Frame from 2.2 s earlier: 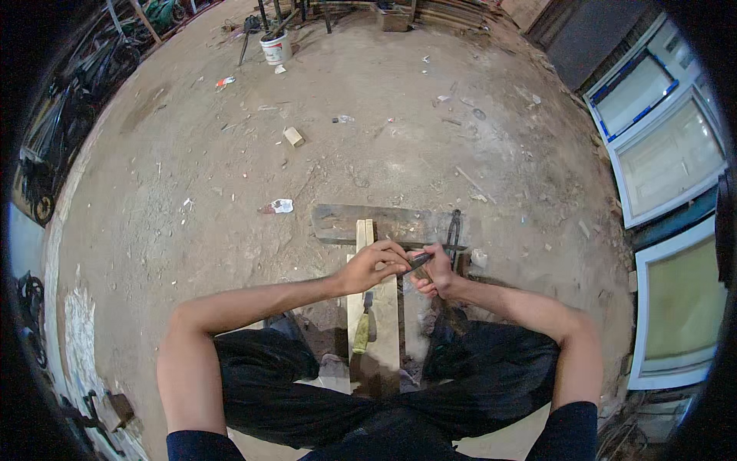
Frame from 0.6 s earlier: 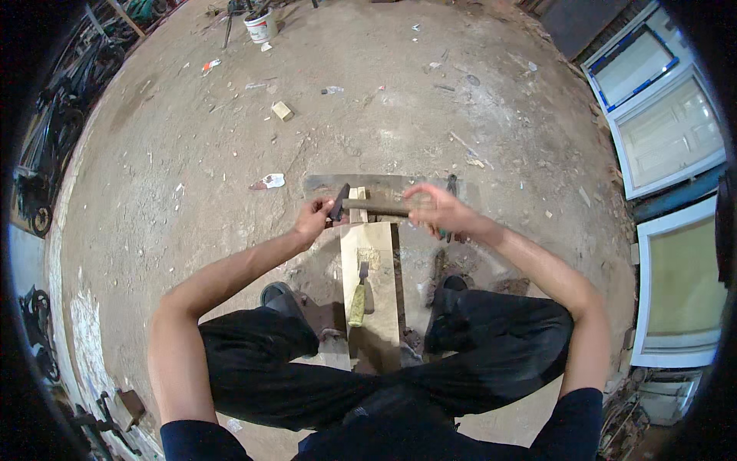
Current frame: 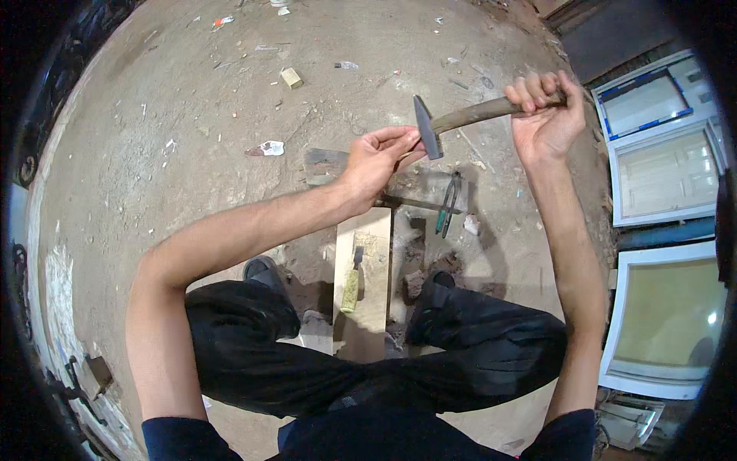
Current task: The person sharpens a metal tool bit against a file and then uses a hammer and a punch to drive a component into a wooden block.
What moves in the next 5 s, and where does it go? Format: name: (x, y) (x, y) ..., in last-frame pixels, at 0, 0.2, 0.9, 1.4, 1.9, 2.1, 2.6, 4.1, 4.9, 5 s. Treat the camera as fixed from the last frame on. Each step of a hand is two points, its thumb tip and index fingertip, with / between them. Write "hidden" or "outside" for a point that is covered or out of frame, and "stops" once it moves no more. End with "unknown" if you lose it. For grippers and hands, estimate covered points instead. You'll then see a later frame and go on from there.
hammer with wooden handle: (478, 114) (478, 110) (469, 131) (439, 166) (442, 170) (440, 172) (426, 183) (401, 204) (428, 289) (431, 285)
chisel with yellow-green handle: (351, 282) (351, 282) (351, 282) (351, 282) (351, 282) (351, 282) (351, 282) (351, 282) (371, 281) (374, 276)
left hand: (413, 132)/(421, 134) (415, 130)/(425, 126) (304, 139)/(308, 131) (291, 154)/(297, 147) (341, 162)/(347, 158) (370, 157)/(386, 163) (398, 169)/(416, 163) (365, 217)/(383, 188) (364, 290)/(375, 279) (373, 286)/(380, 274)
right hand: (564, 76)/(554, 93) (569, 67)/(563, 93) (514, 101)/(503, 124) (450, 147)/(444, 156) (490, 164)/(485, 173) (473, 171)/(472, 182) (458, 180)/(461, 195) (428, 223)/(426, 202) (396, 320)/(373, 307) (395, 319)/(379, 308)

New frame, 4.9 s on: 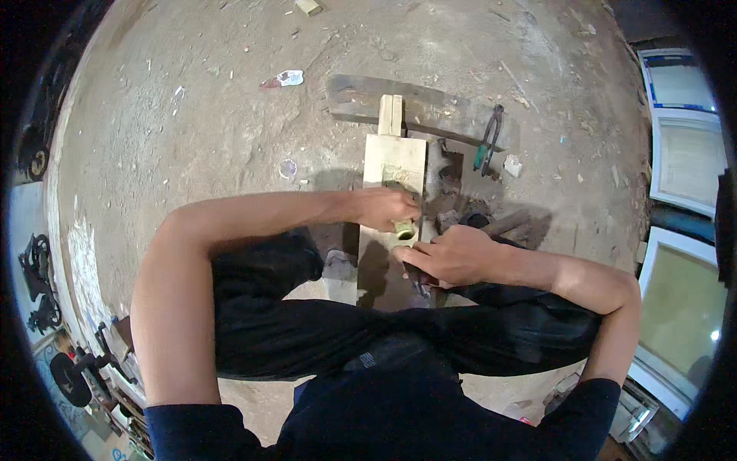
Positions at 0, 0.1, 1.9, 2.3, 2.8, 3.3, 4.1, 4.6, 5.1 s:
hammer with wooden handle: (466, 240) (471, 236) (475, 237) (469, 237) (464, 240) (459, 247) (466, 263) (450, 239) (442, 239)
chisel with yellow-green handle: (402, 222) (406, 218) hidden (400, 221) (398, 225) (395, 223) (401, 224) (408, 208) (410, 212)
right hand: (428, 272)/(403, 256) (426, 271)/(410, 258) (430, 258)/(420, 248) (426, 262)/(405, 253) (424, 262)/(401, 261) (423, 272)/(402, 259) (420, 296)/(397, 290) (429, 253)/(409, 240) (432, 257)/(411, 242)

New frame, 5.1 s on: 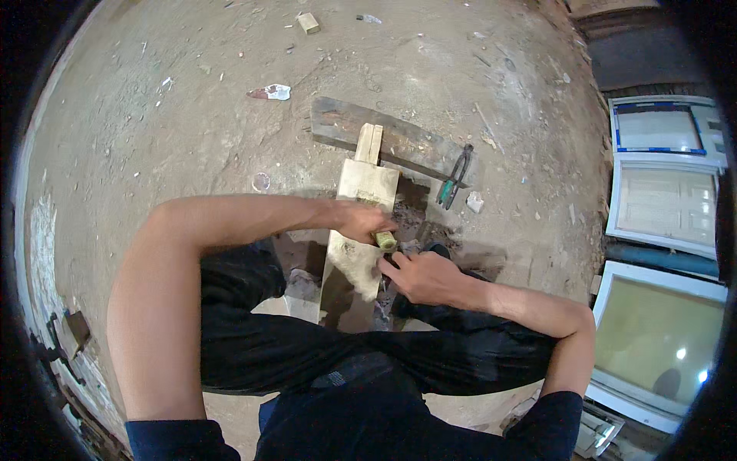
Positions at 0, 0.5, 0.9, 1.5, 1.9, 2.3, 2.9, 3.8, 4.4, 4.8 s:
hammer with wooden handle: (412, 263) (415, 249) (412, 250) (413, 238) (416, 247) (417, 252) (419, 251) (418, 249) (422, 253) (424, 267)
chisel with yellow-green handle: (382, 236) (385, 228) stops
right hand: (401, 280)/(382, 264) (398, 276)/(387, 247) (398, 269)/(390, 245) (394, 251)/(395, 224) (397, 261)/(395, 238) (403, 265)/(399, 240) (406, 262)/(399, 233) (402, 260)/(397, 234) (403, 263)/(400, 231) (407, 276)/(399, 249)

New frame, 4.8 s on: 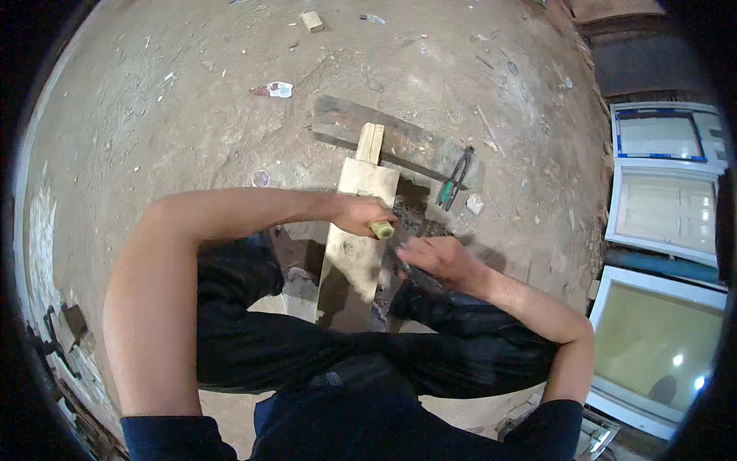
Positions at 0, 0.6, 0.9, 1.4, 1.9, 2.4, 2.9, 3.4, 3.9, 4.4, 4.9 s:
hammer with wooden handle: (421, 267) (414, 243) (425, 257) (415, 238) (422, 231) (425, 233) (415, 241) (427, 224) (416, 209) (427, 209) (430, 206)
chisel with yellow-green handle: (379, 227) (380, 220) (380, 221) (384, 204) (383, 207) (380, 209) (376, 201) (374, 208) (377, 209) stops
left hand: (373, 238)/(391, 229) (378, 234)/(393, 224) (378, 232)/(391, 222) (390, 220)/(389, 215) (392, 221)/(392, 214) (387, 222)/(393, 217) (387, 215)/(393, 208) (380, 224)/(392, 217) (386, 225)/(399, 214) (388, 220)/(386, 213) (391, 221)/(389, 213)
right hand: (404, 276)/(396, 249) (409, 244)/(403, 219) (403, 261)/(399, 228) (394, 257)/(398, 237) (403, 231)/(405, 204) (404, 237)/(404, 207) (419, 201)/(384, 241) (422, 202)/(403, 225) (397, 221)/(401, 199) (415, 212)/(412, 193) (413, 212)/(408, 192)

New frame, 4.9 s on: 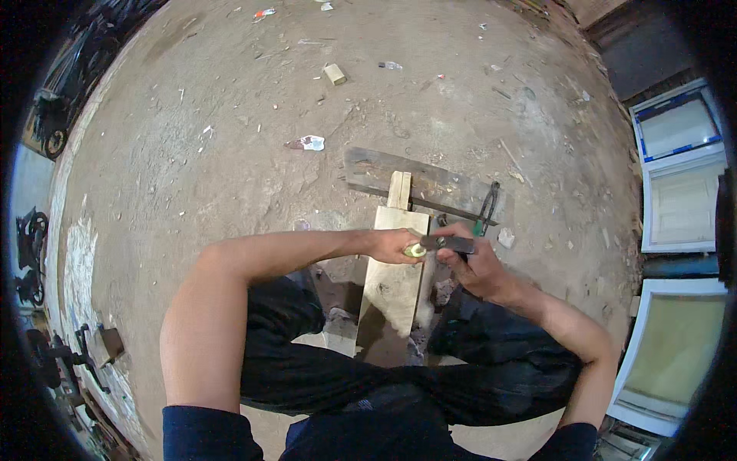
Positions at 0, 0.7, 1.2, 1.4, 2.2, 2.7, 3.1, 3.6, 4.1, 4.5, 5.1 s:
hammer with wooden handle: (451, 247) (447, 253) (451, 246) (452, 249) (445, 262) (461, 265) (459, 262) (459, 242) (434, 254) (459, 318) (438, 320)
chisel with yellow-green handle: (411, 249) (413, 251) (409, 250) (410, 247) (411, 254) (408, 245) (410, 247) (410, 241) (407, 246) (394, 285) (393, 288)
left hand: (422, 262)/(420, 255) (421, 264)/(430, 254) (418, 265)/(418, 258) (422, 259)/(423, 252) (415, 267)/(419, 260) (417, 260)/(431, 246) (421, 260)/(422, 255) (421, 255)/(424, 249) (415, 260)/(423, 251) (389, 300)/(402, 292) (387, 302)/(399, 296)
right hand: (435, 254)/(432, 235) (430, 260)/(433, 246) (438, 252)/(438, 234) (437, 253)/(436, 232) (431, 269)/(433, 251) (438, 265)/(444, 238) (445, 271)/(446, 244) (443, 250)/(446, 223) (422, 261)/(424, 241) (420, 355)/(402, 337) (411, 376)/(394, 338)

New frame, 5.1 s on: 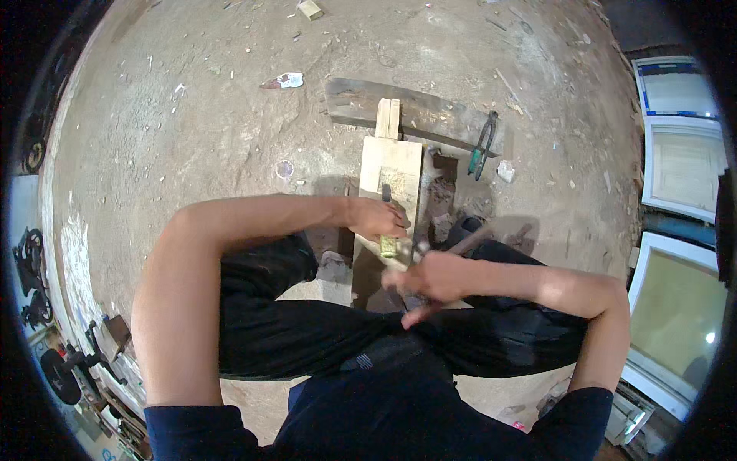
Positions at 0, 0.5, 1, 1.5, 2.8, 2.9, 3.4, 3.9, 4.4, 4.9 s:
hammer with wooden handle: (438, 260) (449, 261) (451, 255) (449, 252) (467, 252) (466, 252) (466, 246) (475, 200) (456, 196) (456, 196)
chisel with yellow-green handle: (387, 226) (385, 226) (384, 227) (391, 223) (407, 162) (405, 164) (403, 168) (388, 157) (390, 166) (399, 173)
left hand: (382, 242)/(394, 234) (380, 241)/(392, 232) (376, 243)/(390, 234) (383, 231)/(396, 223) (418, 181)/(407, 178) (418, 183)/(407, 180) (417, 191)/(405, 181) (392, 184)/(396, 171) (387, 186)/(396, 173) (391, 188)/(400, 177)
right hand: (412, 325)/(391, 283) (407, 310)/(400, 261) (417, 316)/(407, 268) (428, 277)/(423, 248) (438, 200)/(430, 231) (439, 201)/(434, 233) (436, 199)/(444, 230) (464, 206)/(470, 205) (477, 243)/(471, 230) (489, 227)/(480, 212)

